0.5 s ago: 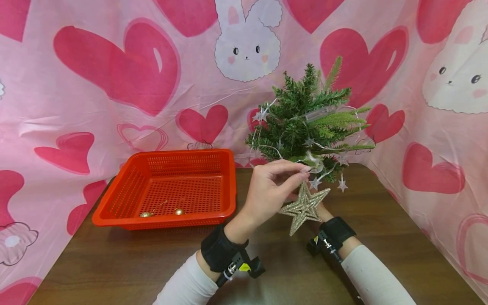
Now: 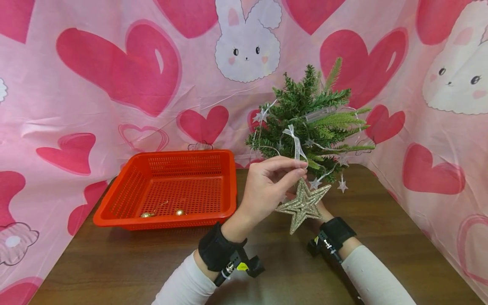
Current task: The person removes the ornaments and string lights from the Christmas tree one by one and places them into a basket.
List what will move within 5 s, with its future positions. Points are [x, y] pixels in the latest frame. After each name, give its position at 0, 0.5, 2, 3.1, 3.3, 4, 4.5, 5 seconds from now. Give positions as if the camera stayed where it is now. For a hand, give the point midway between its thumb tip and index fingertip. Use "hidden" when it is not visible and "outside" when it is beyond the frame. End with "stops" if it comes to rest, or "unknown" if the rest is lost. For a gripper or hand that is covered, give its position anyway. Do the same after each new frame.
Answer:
gold glitter star ornament: [303, 206] [279, 194] [209, 169] [190, 182] [185, 187] [180, 196] stops
left hand: [307, 171] [275, 158] [203, 139] [188, 158] [185, 163] [180, 174] [177, 177] [177, 178]

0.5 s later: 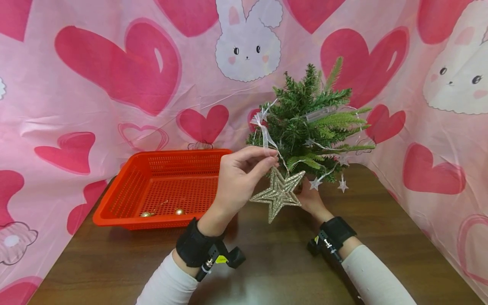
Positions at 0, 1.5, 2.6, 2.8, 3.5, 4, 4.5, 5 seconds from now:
gold glitter star ornament: [280, 194] [209, 168] [190, 181] [185, 186] [180, 195] stops
left hand: [276, 157] [203, 138] [188, 158] [185, 162] [179, 173] [177, 177] stops

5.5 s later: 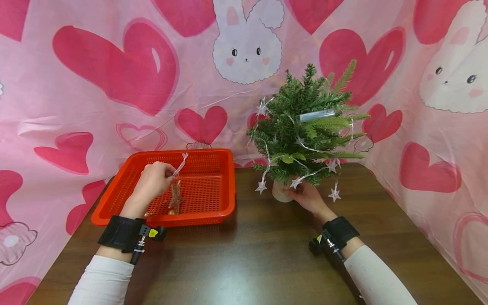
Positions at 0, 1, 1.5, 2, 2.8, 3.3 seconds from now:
gold glitter star ornament: [176, 197] [174, 197] [173, 199] [171, 209] [174, 204] [174, 205]
left hand: [174, 178] [171, 180] [166, 181] [164, 192] [157, 207] [169, 188]

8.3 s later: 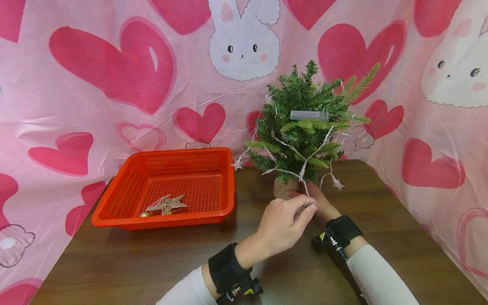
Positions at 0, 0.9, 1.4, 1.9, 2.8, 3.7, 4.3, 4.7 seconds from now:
star string lights: [302, 161] [298, 161] [293, 162] [291, 163] [286, 161] [286, 160] [282, 156] [281, 156]
left hand: [319, 210] [294, 201] [271, 202] [272, 204] [243, 188] [260, 176] [240, 178] [233, 175]

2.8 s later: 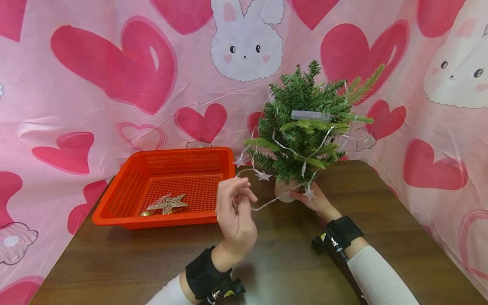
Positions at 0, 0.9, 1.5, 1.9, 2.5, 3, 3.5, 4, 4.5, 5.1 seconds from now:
star string lights: [288, 161] [288, 160] [283, 156] [283, 156] [282, 156] [280, 157] [278, 156] [277, 156] [284, 159] [287, 160]
left hand: [245, 188] [262, 176] [241, 178] [235, 175] [241, 164] [234, 157] [227, 162] [229, 167] [258, 201] [260, 214]

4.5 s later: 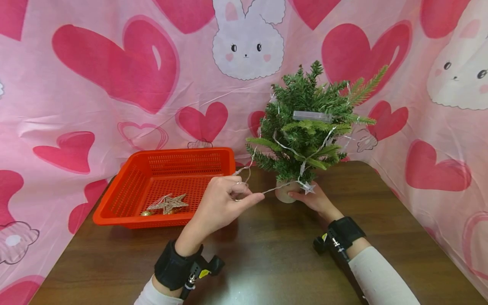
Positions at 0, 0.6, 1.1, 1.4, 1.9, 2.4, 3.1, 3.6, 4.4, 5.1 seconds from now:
left hand: [259, 201] [261, 215] [237, 193] [257, 182] [275, 204] [279, 203] [283, 202] [274, 196] [227, 169] [236, 164]

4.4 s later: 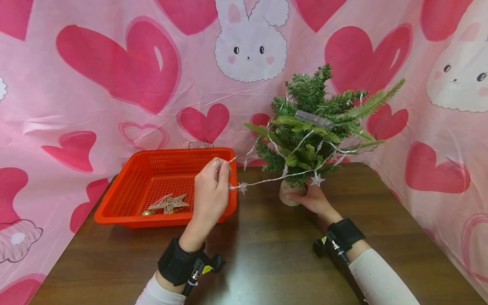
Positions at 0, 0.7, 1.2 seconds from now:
left hand: [229, 169] [238, 164] [236, 163]

